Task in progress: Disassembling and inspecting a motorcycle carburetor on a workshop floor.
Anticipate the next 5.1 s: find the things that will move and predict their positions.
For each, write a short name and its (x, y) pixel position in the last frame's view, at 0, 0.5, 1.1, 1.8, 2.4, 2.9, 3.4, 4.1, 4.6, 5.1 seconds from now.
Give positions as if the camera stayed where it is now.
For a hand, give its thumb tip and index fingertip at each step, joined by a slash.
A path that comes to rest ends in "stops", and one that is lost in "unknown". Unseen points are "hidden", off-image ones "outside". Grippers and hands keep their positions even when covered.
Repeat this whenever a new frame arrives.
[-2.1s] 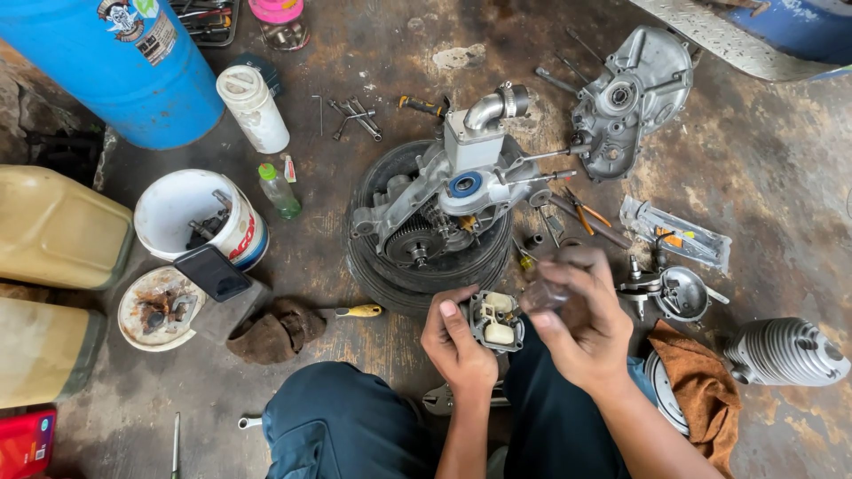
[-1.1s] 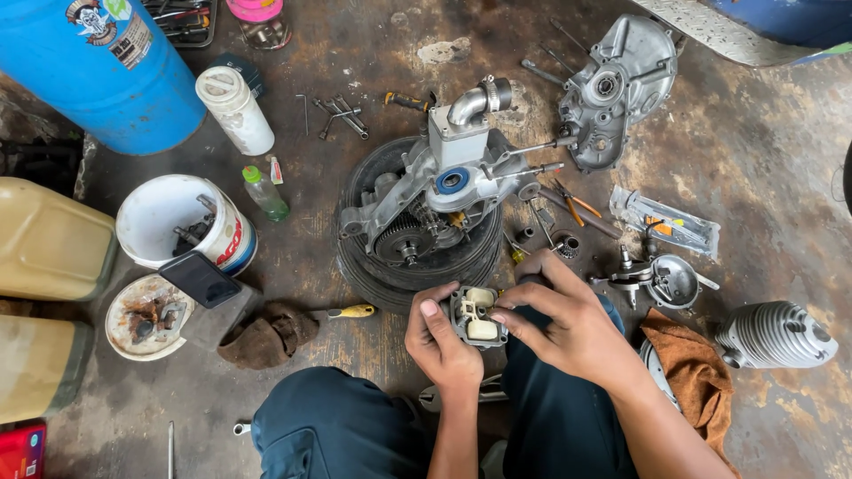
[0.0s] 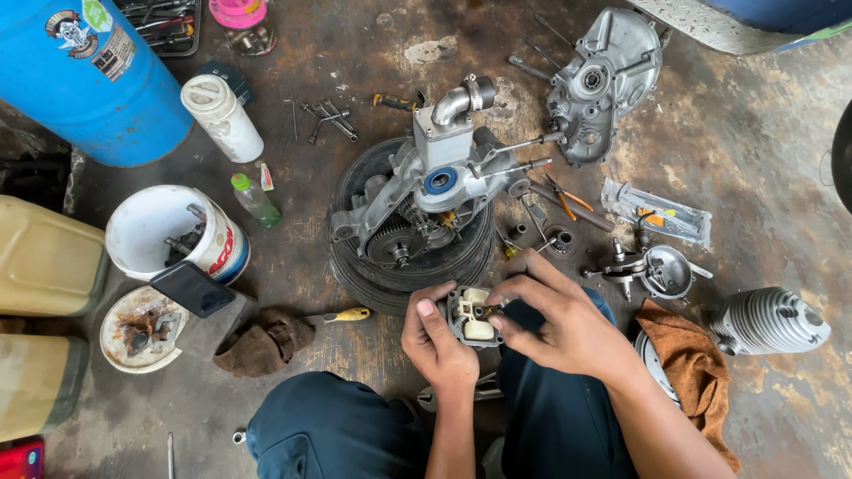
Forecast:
carburetor body with cream floats: (475, 315) (476, 316) (479, 314) (467, 311) (461, 303) (460, 308) (464, 306) (475, 307) stops
stubby flathead screwdriver with dark red handle: (528, 263) (532, 265) (538, 265) (601, 235) (526, 304) (520, 313) (569, 252) (602, 260) (558, 281) (539, 267)
left hand: (422, 302)/(450, 288) (425, 301)/(451, 288) (426, 302)/(453, 288) (410, 301)/(438, 288) (408, 293)/(434, 281) (405, 297)/(432, 286) (412, 294)/(441, 283) (413, 286)/(451, 279) (420, 288)/(457, 282) (420, 288)/(457, 280)
right hand: (495, 326)/(497, 303) (495, 325)/(500, 304) (502, 319)/(502, 303) (583, 248)/(580, 239) (517, 310)/(521, 302) (516, 327)/(515, 308) (563, 263)/(557, 242) (599, 272)/(609, 230) (558, 284)/(571, 262) (546, 284)/(524, 273)

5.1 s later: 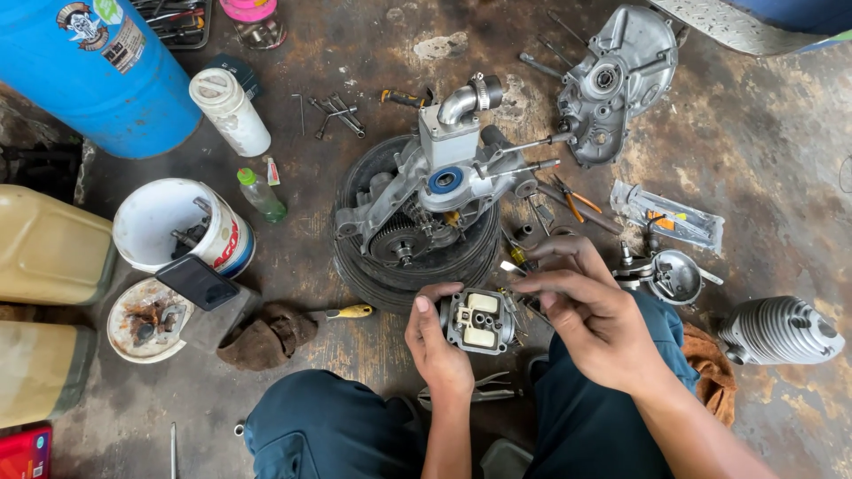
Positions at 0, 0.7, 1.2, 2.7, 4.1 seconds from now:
carburetor body with cream floats: (479, 321) (483, 321) (496, 317) (477, 305) (478, 308)
stubby flathead screwdriver with dark red handle: (538, 282) (519, 284) (534, 273) (546, 317) (546, 321)
left hand: (417, 299)/(456, 291) (425, 303)/(459, 291) (486, 327)/(481, 289) (508, 320)/(463, 282) (517, 328)/(465, 280)
right hand: (545, 300)/(522, 288) (494, 357)/(494, 289) (511, 354)/(513, 281) (521, 323)/(519, 302) (524, 326)/(522, 307)

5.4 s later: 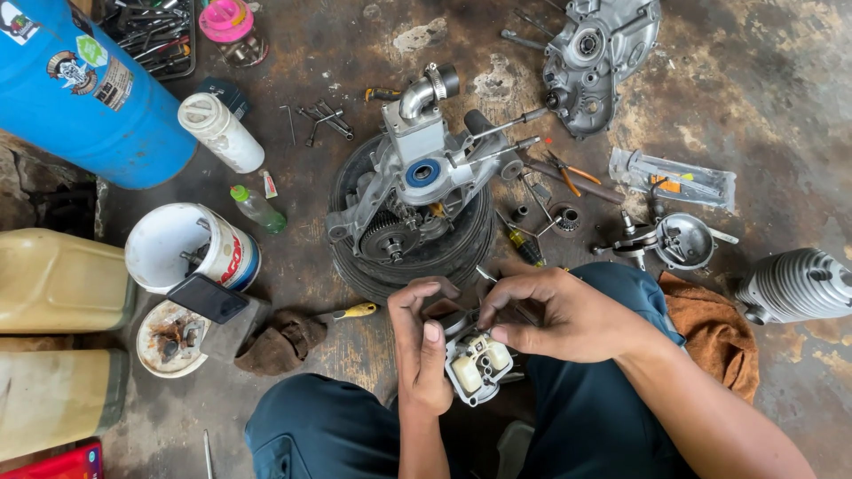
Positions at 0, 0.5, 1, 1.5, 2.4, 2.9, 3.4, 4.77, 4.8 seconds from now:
carburetor body with cream floats: (477, 361) (479, 358) (480, 358) (483, 363) (466, 343) (456, 369) (435, 365) (464, 363) (464, 364)
stubby flathead screwdriver with dark red handle: (513, 298) (515, 294) (511, 293) (506, 297) (526, 268) (503, 266) (491, 280) (482, 316) (474, 325)
left hand: (433, 322)/(433, 285) (436, 314)/(437, 282) (439, 312)/(442, 281) (444, 311)/(450, 282) (416, 292)/(439, 288) (420, 314)/(419, 301) (399, 311)/(404, 299) (422, 308)/(423, 299) (420, 308)/(422, 299)
right hand: (498, 336)/(489, 330) (499, 336)/(492, 325) (500, 336)/(494, 323) (506, 343)/(500, 327) (522, 288)/(515, 259) (495, 286)/(482, 285) (490, 302)/(474, 291) (486, 338)/(471, 304) (484, 338)/(468, 303)

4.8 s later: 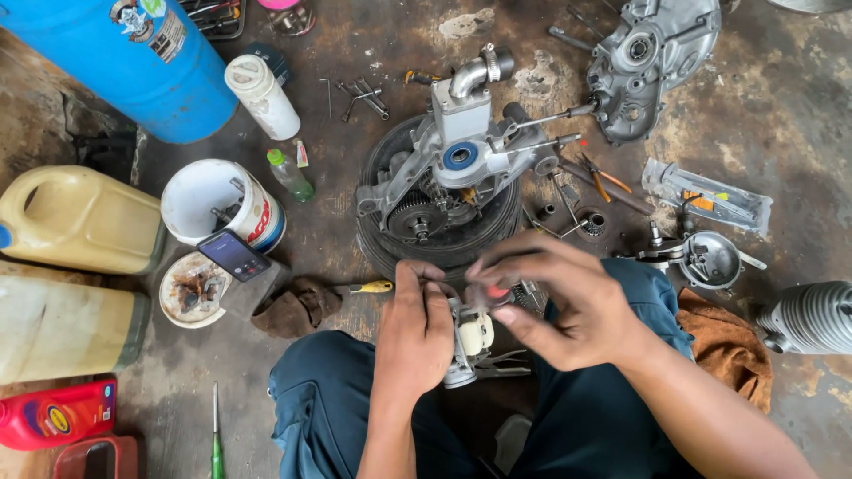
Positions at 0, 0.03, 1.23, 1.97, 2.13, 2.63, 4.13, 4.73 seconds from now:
carburetor body with cream floats: (466, 342) (465, 343) (450, 351) (452, 354) (453, 353) (459, 349) (458, 290) (460, 293)
stubby flathead screwdriver with dark red handle: (489, 293) (480, 300) (517, 290) (511, 294) (508, 293) (516, 286) (525, 278) (517, 279)
left hand: (431, 284)/(434, 276) (430, 283)/(432, 276) (425, 286)/(437, 276) (427, 288)/(438, 278) (427, 287)/(437, 278) (424, 284)/(435, 276) (484, 298)/(429, 248) (483, 302)/(428, 249)
right hand: (491, 315)/(480, 279) (489, 315)/(477, 278) (490, 326)/(516, 303) (488, 334)/(510, 305) (488, 333)/(508, 303) (492, 317)/(513, 294) (513, 295)/(506, 273) (518, 298)/(511, 276)

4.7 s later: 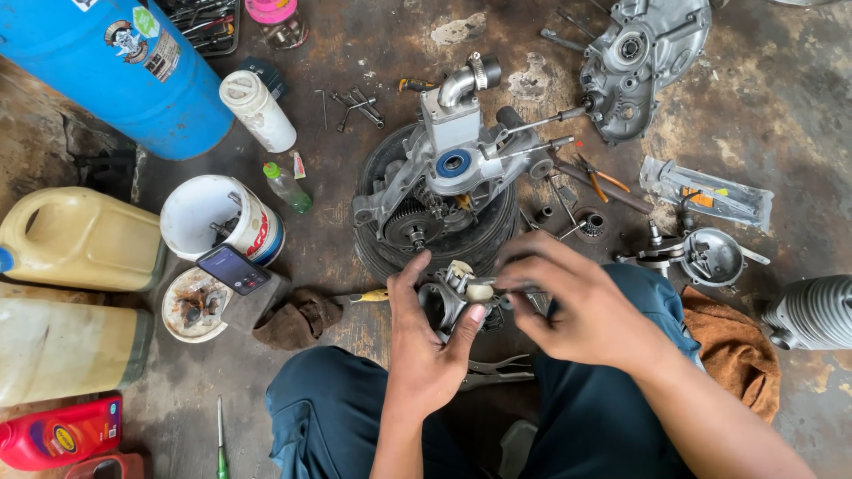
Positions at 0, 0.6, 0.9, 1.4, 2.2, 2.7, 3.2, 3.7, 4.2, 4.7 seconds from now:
carburetor body with cream floats: (457, 298) (483, 281) (475, 277) (478, 281) (472, 281) (491, 279) (487, 284) (487, 285) (490, 281) (459, 267)
stubby flathead screwdriver with dark red handle: (513, 283) (604, 280) hidden hidden (544, 299) stops
silver throttle slide with needle: hidden hidden hidden (531, 292) (634, 212) (558, 262) (531, 272) (529, 277) (555, 281) (659, 190)
left hand: (480, 307)/(424, 255) (492, 284)/(453, 259) (482, 280)/(444, 261) (487, 287)/(449, 266) (483, 286)/(437, 258) (516, 285)/(461, 253) (522, 291)/(468, 252) (524, 293)/(468, 253) (516, 291)/(465, 251) (468, 281)/(424, 239)
right hand: (514, 303)/(506, 281) (594, 291)/(593, 279) (558, 324)/(555, 314) (520, 294)/(530, 278) (648, 213)/(642, 210) (568, 277)/(581, 266) (534, 287)/(549, 275) (532, 292)/(548, 285) (559, 301)/(579, 289) (680, 187)/(673, 192)

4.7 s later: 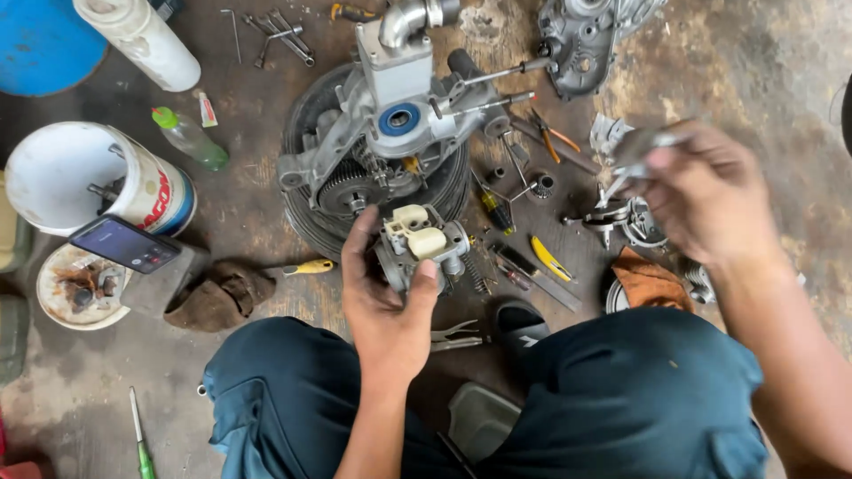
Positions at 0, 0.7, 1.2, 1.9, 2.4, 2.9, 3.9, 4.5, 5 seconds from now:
carburetor body with cream floats: (418, 246) (415, 252) (412, 257) (459, 328) (464, 337) (459, 332) (413, 310) (407, 315) (402, 313)
silver throttle slide with needle: (638, 154) (467, 285) hidden hidden hidden hidden hidden hidden hidden
thin metal float pin: hidden hidden hidden (450, 295) (460, 302) (466, 282) hidden hidden hidden
left hand: (429, 263)/(374, 214) (424, 271)/(362, 224) (427, 283)/(362, 228) (411, 316)/(425, 250) (410, 292)/(428, 250) (406, 289)/(424, 249) (353, 277)/(364, 245) (342, 281)/(356, 250) (335, 282)/(352, 250)
right hand: (661, 151)/(651, 157) (469, 297)/(465, 271) (459, 283)/(452, 257) (498, 261)/(476, 254) (478, 302)/(471, 294) (483, 272)/(478, 269) (435, 293)/(428, 283) (437, 283)/(428, 279) (437, 306)/(428, 278)

